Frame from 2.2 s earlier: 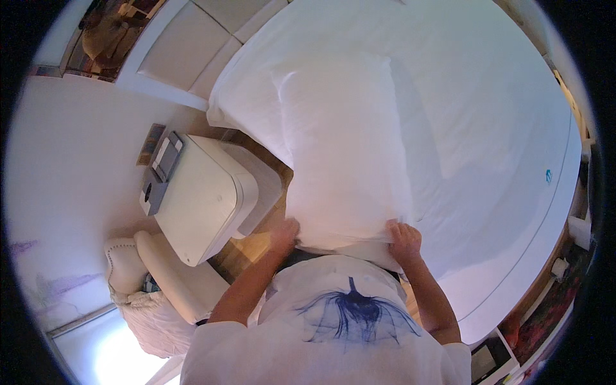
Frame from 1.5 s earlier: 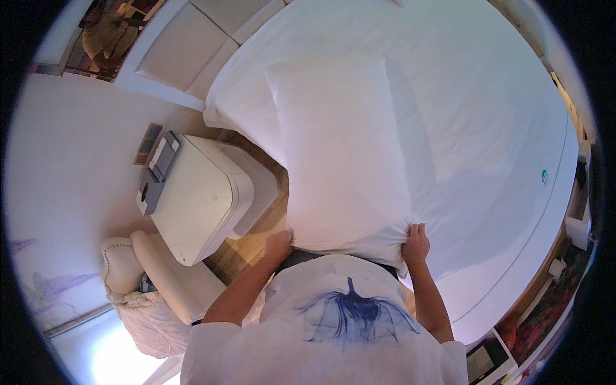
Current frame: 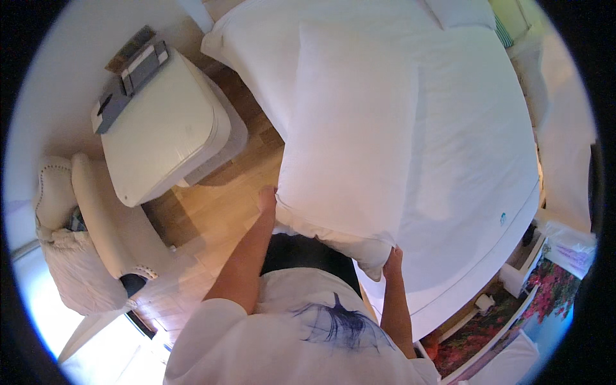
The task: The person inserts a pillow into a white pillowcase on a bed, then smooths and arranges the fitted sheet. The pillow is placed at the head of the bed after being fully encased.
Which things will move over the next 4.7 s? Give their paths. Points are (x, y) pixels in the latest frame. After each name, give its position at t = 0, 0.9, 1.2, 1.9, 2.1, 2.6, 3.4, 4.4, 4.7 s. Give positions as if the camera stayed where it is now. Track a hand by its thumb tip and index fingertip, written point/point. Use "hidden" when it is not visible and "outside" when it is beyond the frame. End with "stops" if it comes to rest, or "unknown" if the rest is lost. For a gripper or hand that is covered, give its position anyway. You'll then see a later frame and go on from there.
white pillow in pillowcase: (348, 146) (348, 149) (339, 145) (337, 152) (334, 148) (337, 148) (320, 162) (336, 151) (331, 153)
left hand: (277, 189)/(277, 191) (307, 205)/(307, 200) (303, 199)/(301, 194) (313, 200)/(306, 198) (309, 191)/(300, 186) (294, 205)/(291, 204) (288, 230)/(284, 230) (310, 202)/(308, 200) (313, 227)/(313, 221)
right hand: (390, 245)/(383, 242) (319, 220)/(313, 211) (333, 199)/(335, 196) (313, 216)/(308, 210) (321, 194)/(317, 189) (326, 190)/(314, 183) (324, 192)/(307, 186) (321, 198)/(308, 192) (317, 195)/(311, 190)

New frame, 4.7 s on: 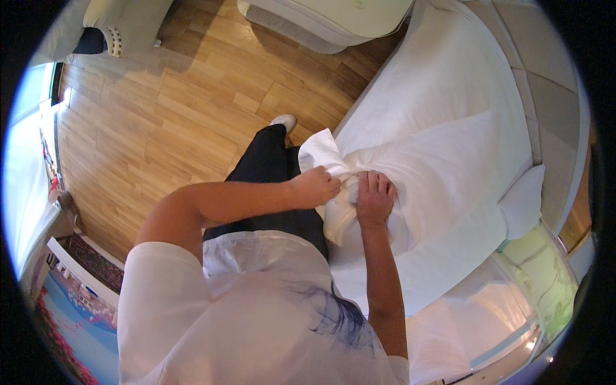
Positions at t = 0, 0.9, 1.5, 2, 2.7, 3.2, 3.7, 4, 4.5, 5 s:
white pillow in pillowcase: (412, 180) (399, 185) (388, 189) (389, 190) (410, 189) (411, 191) (422, 228) (418, 203) (423, 196) (419, 197)
left hand: (326, 196)/(330, 190) (318, 197)/(323, 191) (308, 196)/(309, 191) (295, 221)/(307, 212) (308, 248)/(321, 237) (305, 227)/(316, 217) (340, 232)/(355, 229) (320, 208)/(334, 202) (323, 200)/(338, 197) (312, 186)/(331, 190)
right hand: (363, 183)/(365, 176) (337, 197)/(335, 185) (327, 251)/(328, 249) (337, 248)/(341, 244) (340, 217)/(345, 209) (328, 238)/(332, 229) (351, 261)/(360, 255) (341, 247)/(345, 240) (352, 244)/(355, 244) (346, 242)/(350, 239)

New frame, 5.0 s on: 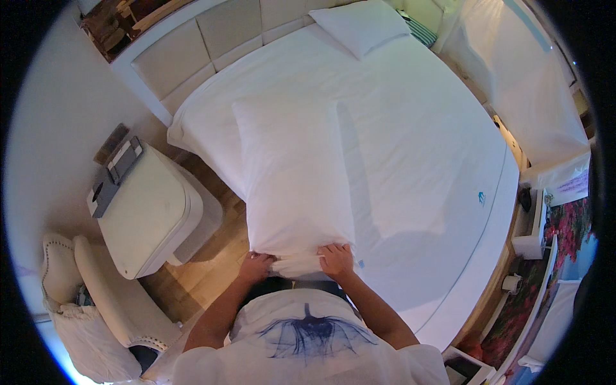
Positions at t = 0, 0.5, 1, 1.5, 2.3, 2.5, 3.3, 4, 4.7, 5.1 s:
left hand: (269, 271)/(276, 259) (275, 262)/(270, 257) (258, 255)/(255, 247) (258, 252)/(252, 244) (258, 251)/(253, 244) (253, 251)/(250, 243) (272, 260)/(274, 252) (285, 269)/(291, 261) (314, 264)/(314, 251) (336, 242)/(336, 236)
right hand: (321, 257)/(321, 253) (341, 246)/(344, 243) (337, 247)/(341, 246) (311, 253)/(308, 244) (302, 257)/(298, 247) (289, 267)/(281, 254) (323, 263)/(325, 255) (356, 240)/(363, 233) (356, 257)/(357, 256) (345, 266)/(344, 268)

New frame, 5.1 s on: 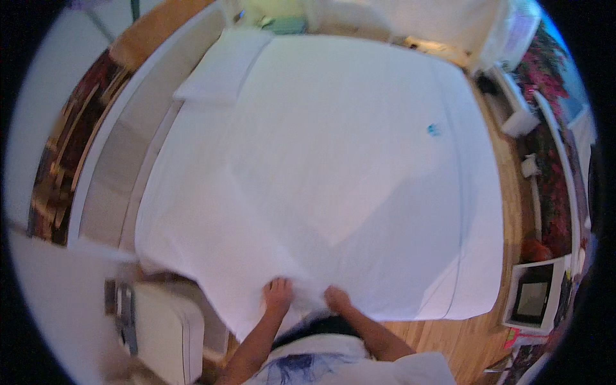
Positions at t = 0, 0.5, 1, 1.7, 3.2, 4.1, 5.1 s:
white pillow in pillowcase: (236, 265) (228, 249) (241, 254) (236, 258) (261, 262) (259, 258) (236, 242)
left hand: (288, 289)/(286, 285) (283, 281)/(283, 280) (299, 316)/(302, 311) (275, 301)/(274, 292) (279, 342)/(271, 333) (276, 324)/(267, 311) (249, 281)/(248, 270)
right hand: (324, 296)/(326, 297) (319, 301)/(324, 298) (330, 296)/(338, 293) (325, 300)/(332, 296) (345, 277)/(350, 271) (341, 282)/(339, 289) (330, 295)/(326, 280)

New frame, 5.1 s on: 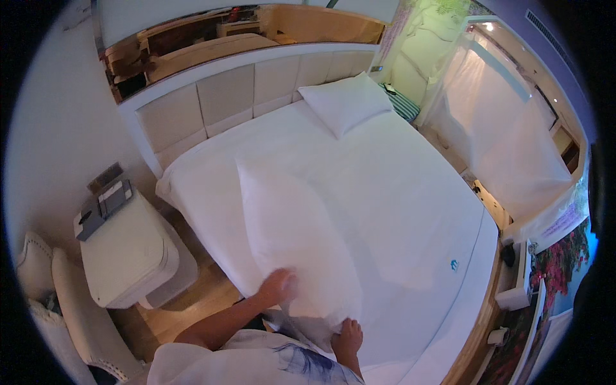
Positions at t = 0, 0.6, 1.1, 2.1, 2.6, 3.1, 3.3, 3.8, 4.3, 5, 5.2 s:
white pillow in pillowcase: (300, 250) (291, 249) (301, 262) (314, 283) (317, 286) (315, 289) (315, 291) (306, 283) (297, 279) stops
left hand: (289, 286)/(295, 277) (257, 246)/(265, 241) (285, 233)/(281, 226) (297, 269)/(304, 260) (312, 291)/(313, 278) (308, 287)/(307, 279) (299, 286)/(302, 281) (301, 283)/(302, 278) (297, 292)/(297, 287) (296, 290)/(297, 288) (293, 287)/(295, 284)
right hand: (338, 334)/(344, 321) (321, 344)/(323, 341) (360, 348)/(364, 341) (344, 312)/(350, 307) (357, 319)/(362, 312) (357, 327)/(360, 324) (358, 332)/(361, 328) (370, 340)/(371, 337) (324, 312)/(330, 304) (324, 309)/(328, 306) (318, 300)/(323, 295)

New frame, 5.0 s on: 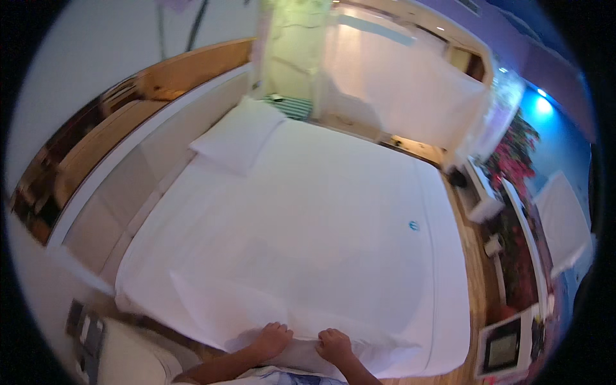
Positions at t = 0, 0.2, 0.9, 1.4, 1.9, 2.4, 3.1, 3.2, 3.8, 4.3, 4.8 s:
white pillow in pillowcase: (284, 332) (282, 331) (283, 323) (284, 329) (276, 331) (281, 329) (278, 321) (272, 319) (255, 315) (278, 318) (280, 315)
left hand: (285, 341)/(284, 339) (280, 340)/(281, 337) (290, 341)/(288, 336) (273, 338)/(266, 328) (262, 322)/(249, 314) (260, 317)/(256, 314) (204, 285)/(200, 274) (201, 277)/(195, 269) (196, 257)/(190, 266) (214, 276)/(214, 272) (199, 277)/(196, 273)
right hand: (319, 342)/(321, 338) (308, 339)/(310, 333) (299, 341)/(301, 337) (319, 340)/(323, 336) (332, 336)/(334, 333) (345, 329)/(342, 328) (318, 326)/(318, 321) (283, 332)/(285, 320) (324, 335)/(332, 326) (354, 344)/(373, 352) (371, 330)/(372, 333)

